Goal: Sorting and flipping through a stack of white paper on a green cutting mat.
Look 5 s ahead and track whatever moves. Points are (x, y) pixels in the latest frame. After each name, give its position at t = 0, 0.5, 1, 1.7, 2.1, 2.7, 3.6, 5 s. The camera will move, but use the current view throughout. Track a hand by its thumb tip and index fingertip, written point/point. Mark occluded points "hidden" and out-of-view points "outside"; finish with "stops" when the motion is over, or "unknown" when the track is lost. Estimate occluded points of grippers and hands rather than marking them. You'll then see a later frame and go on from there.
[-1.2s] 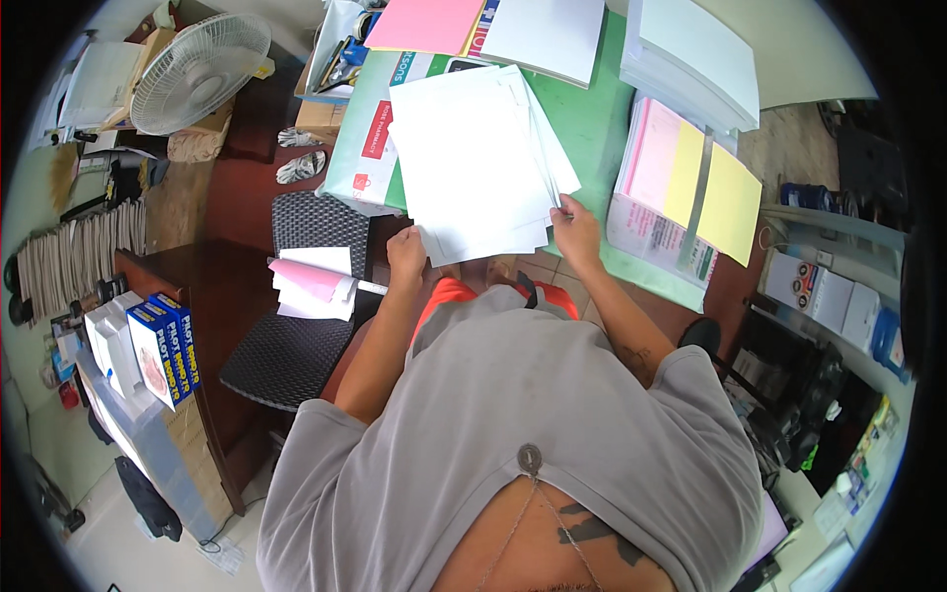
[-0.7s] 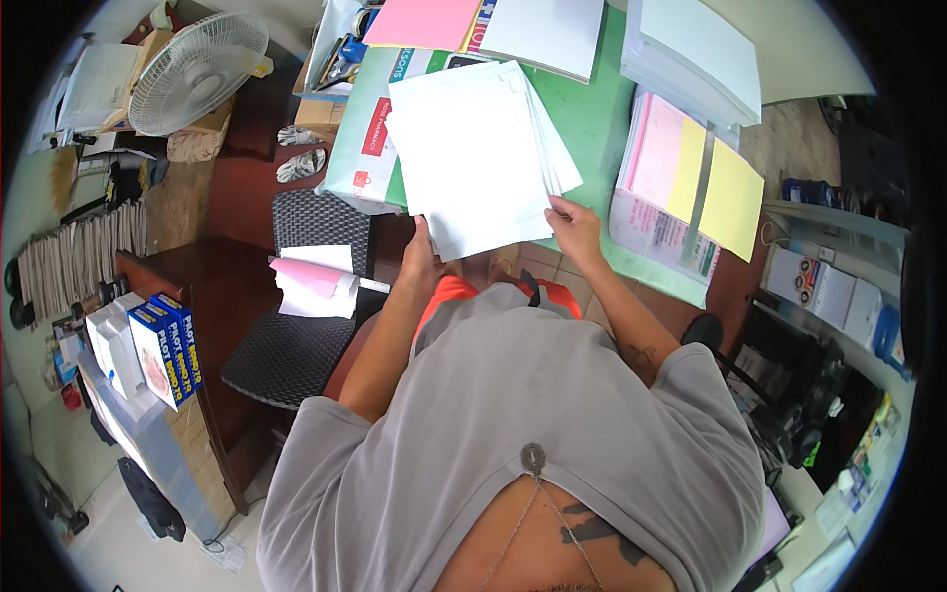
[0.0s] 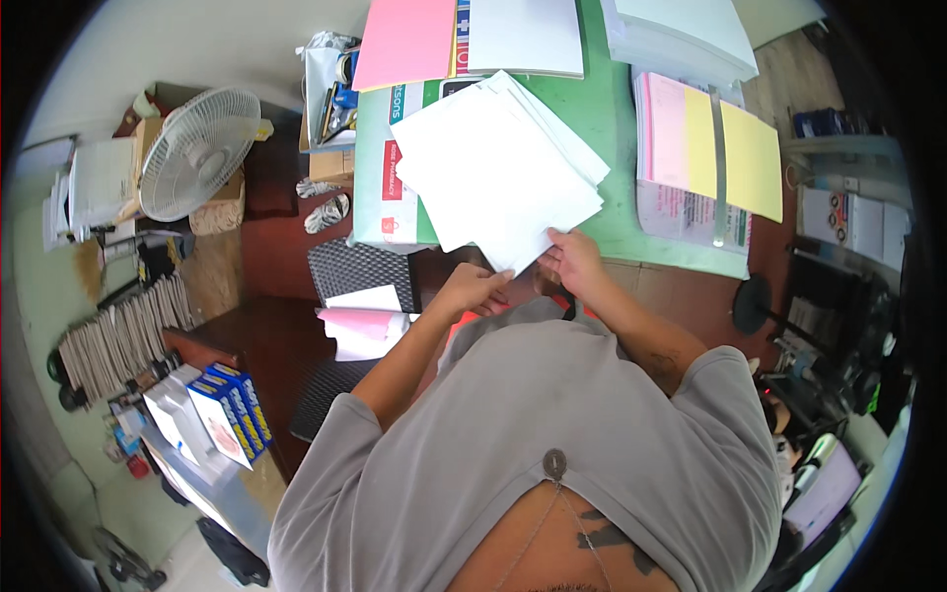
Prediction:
stack of white paper: (496, 170) (502, 167) (504, 174) (507, 170) (493, 171) (498, 164) (493, 146) (479, 183)
left hand: (507, 268)/(500, 283) (447, 143)/(425, 118) (461, 135)/(442, 126) (456, 156)/(455, 146) (450, 143)/(451, 146) (442, 160)/(442, 158) (440, 149)/(429, 100) (446, 142)/(444, 125)
right hand: (550, 228)/(547, 226) (522, 230)/(536, 236) (539, 234)/(544, 234) (552, 210)/(553, 203) (544, 214)/(553, 197) (537, 196)/(543, 190) (554, 174)/(575, 159) (532, 186)/(535, 174)

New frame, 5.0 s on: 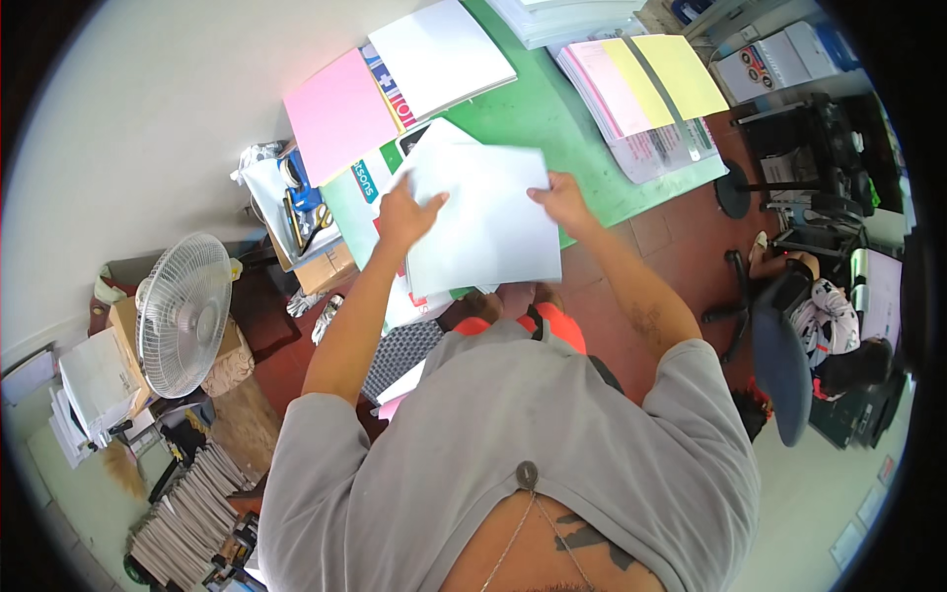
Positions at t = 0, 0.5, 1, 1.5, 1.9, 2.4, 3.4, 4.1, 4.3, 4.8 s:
stack of white paper: (481, 218) (473, 215) (476, 202) (481, 210) (476, 172) (463, 185) (473, 206) (480, 206) (486, 198) (509, 213)
left hand: (433, 195)/(421, 181) (426, 222)/(416, 214) (414, 218)/(419, 209) (458, 201)/(445, 190) (382, 200)/(391, 195) (412, 194)/(391, 169) (422, 206)/(385, 175) (425, 201)/(408, 213) (438, 207)/(435, 218) (463, 252)/(433, 235)
right hand: (529, 195)/(523, 184) (515, 224)/(512, 219) (531, 197)/(529, 195) (512, 207)/(519, 197) (553, 198)/(545, 186) (524, 188)/(535, 164) (503, 256)/(501, 260) (523, 241)/(519, 230) (536, 232)/(538, 204) (547, 190)/(539, 186)

